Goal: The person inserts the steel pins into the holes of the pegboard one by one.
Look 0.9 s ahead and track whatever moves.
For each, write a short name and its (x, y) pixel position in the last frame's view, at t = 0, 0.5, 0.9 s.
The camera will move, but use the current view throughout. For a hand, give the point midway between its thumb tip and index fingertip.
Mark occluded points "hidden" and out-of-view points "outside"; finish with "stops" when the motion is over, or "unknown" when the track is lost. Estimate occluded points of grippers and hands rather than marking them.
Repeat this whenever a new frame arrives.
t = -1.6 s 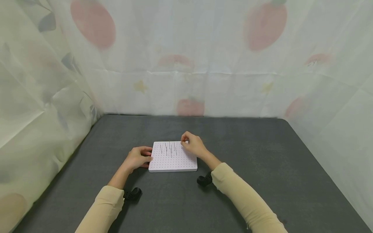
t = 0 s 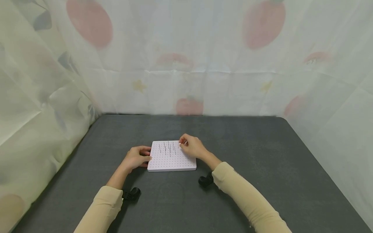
right hand: (176, 145) (183, 145) (190, 147)

